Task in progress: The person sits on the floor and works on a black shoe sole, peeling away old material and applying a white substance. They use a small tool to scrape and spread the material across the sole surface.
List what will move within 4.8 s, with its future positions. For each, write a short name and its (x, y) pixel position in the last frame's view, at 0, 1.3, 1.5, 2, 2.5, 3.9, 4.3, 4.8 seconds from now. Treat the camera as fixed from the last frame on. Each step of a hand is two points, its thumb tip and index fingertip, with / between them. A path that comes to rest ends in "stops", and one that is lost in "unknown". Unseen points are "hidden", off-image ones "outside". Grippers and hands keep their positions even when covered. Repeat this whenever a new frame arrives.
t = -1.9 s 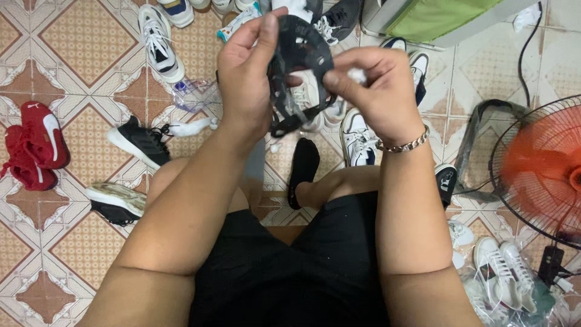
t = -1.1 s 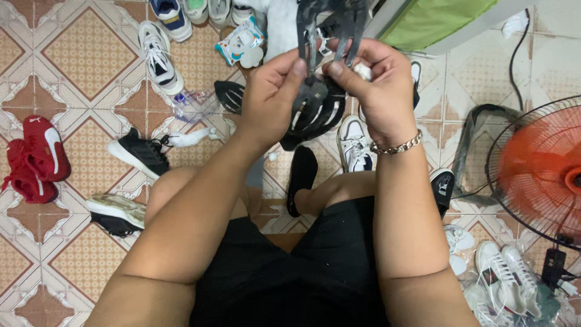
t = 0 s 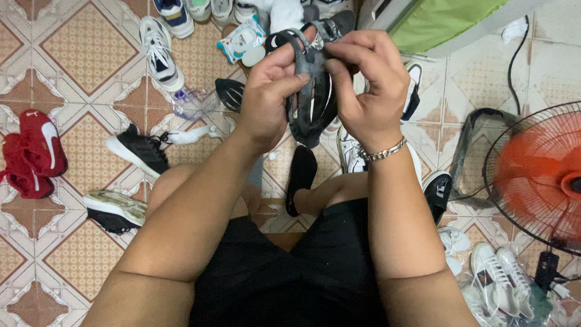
black slotted shoe sole: (310, 84) (294, 91) (299, 91) (298, 91) (297, 88) (289, 106) (288, 101) (290, 97)
left hand: (304, 78)/(313, 29) (292, 88)/(320, 54) (296, 89)/(320, 51) (294, 72)/(310, 33) (296, 58)/(318, 51) (294, 69)/(303, 85) (294, 71)/(306, 84) (293, 62)/(313, 66)
right hand: (333, 61)/(333, 49) (316, 80)/(319, 76) (316, 78)/(319, 74) (315, 71)/(322, 67) (313, 75)/(312, 72) (312, 81)/(306, 77) (314, 83)/(306, 77) (315, 78)/(314, 76)

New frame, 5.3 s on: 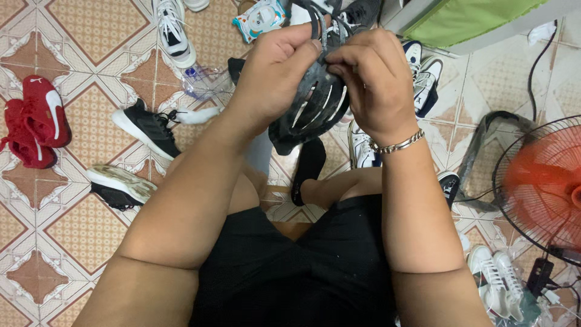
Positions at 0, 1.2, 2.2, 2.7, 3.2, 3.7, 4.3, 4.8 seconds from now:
black slotted shoe sole: (314, 80) (322, 68) (341, 39) (320, 59) (356, 58) (361, 28) (355, 31) (351, 30)
left hand: (320, 44)/(341, 43) (328, 44)/(331, 18) (254, 2)/(316, 16) (282, 27)/(304, 1) (343, 68)/outside (342, 48)/(340, 32) (340, 46)/(337, 38) (333, 43)/(335, 26)
right hand: (332, 65)/(340, 59) (374, 40)/(358, 64) (359, 69)/(344, 62) (394, 55)/(384, 49) (415, 34)/(394, 27) (377, 48)/(373, 40) (360, 63)/(364, 46) (353, 73)/(359, 53)

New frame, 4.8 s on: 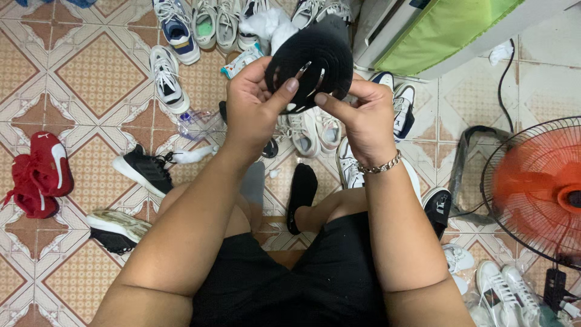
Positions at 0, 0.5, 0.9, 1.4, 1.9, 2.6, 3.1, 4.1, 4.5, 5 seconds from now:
black slotted shoe sole: (310, 68) (308, 66) (284, 76) (303, 97) (293, 70) (311, 265) (321, 259) stops
left hand: (296, 80)/(297, 66) (292, 70)/(297, 51) (227, 48)/(307, 41) (236, 51)/(326, 54) (261, 27)/(264, 16) (245, 255)/(224, 229) outside (234, 312)/(196, 292) (309, 316)/(307, 284) (341, 325)/(355, 301)
right hand: (319, 102)/(320, 85) (314, 92)/(306, 79) (369, 65)/(359, 47) (342, 102)/(329, 80) (325, 120)/(319, 98) (417, 257)/(432, 245) outside outside outside outside

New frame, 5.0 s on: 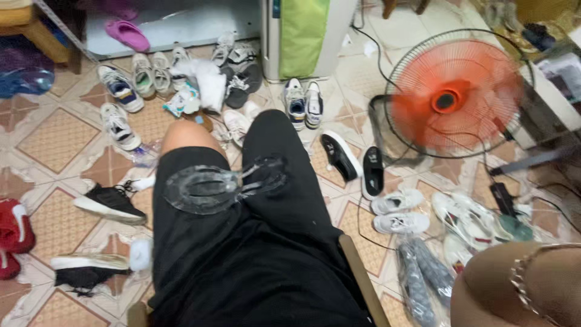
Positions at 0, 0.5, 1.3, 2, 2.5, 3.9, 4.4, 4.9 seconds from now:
black slotted shoe sole: (227, 185) (234, 221) (168, 258) (162, 256) (180, 226) (107, 278) (107, 278) (140, 264)
black-handled scissors: hidden hidden (300, 199) (300, 202) (335, 147) outside (194, 277) (144, 270)
black slip-on shoe with white sole: (340, 156) (365, 144) (335, 138) (335, 138) (335, 138) (335, 138) hidden hidden
left hand: (239, 208)/(220, 164) (230, 222)/(225, 188) (233, 231)/(230, 216) (214, 230)/(211, 221) (162, 227)/(157, 223) outside/(183, 284) (162, 320)/(115, 281) (180, 287)/(153, 242)
right hand: (418, 190)/(420, 186) (377, 164)/(381, 157) (353, 180)/(358, 175) (305, 212)/(307, 207) (334, 170)/(339, 160) outside/(201, 290) (226, 239)/(216, 232) (180, 254)/(187, 243)

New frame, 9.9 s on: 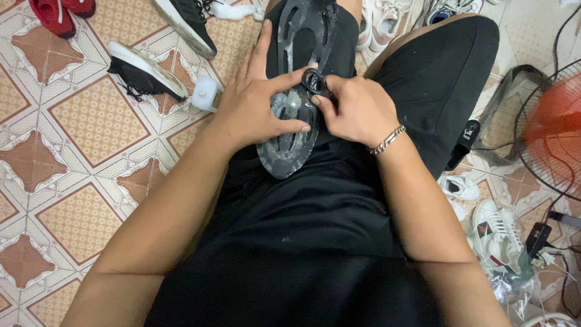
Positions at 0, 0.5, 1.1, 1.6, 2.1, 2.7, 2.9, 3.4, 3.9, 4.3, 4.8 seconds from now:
black-handled scissors: (314, 85) (315, 86) (308, 94) (319, 87) (366, 78) (311, 93) (307, 89) (293, 111) (294, 112) (296, 117) (302, 115)
left hand: (303, 132)/(312, 73) (305, 131)/(313, 66) (302, 131)/(315, 67) (304, 132)/(315, 66) (288, 96)/(258, 55) (281, 112)/(281, 84) (284, 117)/(285, 83) (288, 133)/(291, 86) (288, 142)/(292, 87) (282, 157)/(290, 84) (280, 157)/(293, 87)
right hand: (317, 100)/(329, 100) (311, 101)/(323, 100) (308, 105)/(325, 107) (312, 103)/(329, 110) (351, 86)/(353, 82) (307, 102)/(317, 101) (298, 97)/(311, 98) (291, 115)/(300, 108) (290, 120)/(302, 116) (291, 126)/(301, 123) (294, 125)/(307, 123)

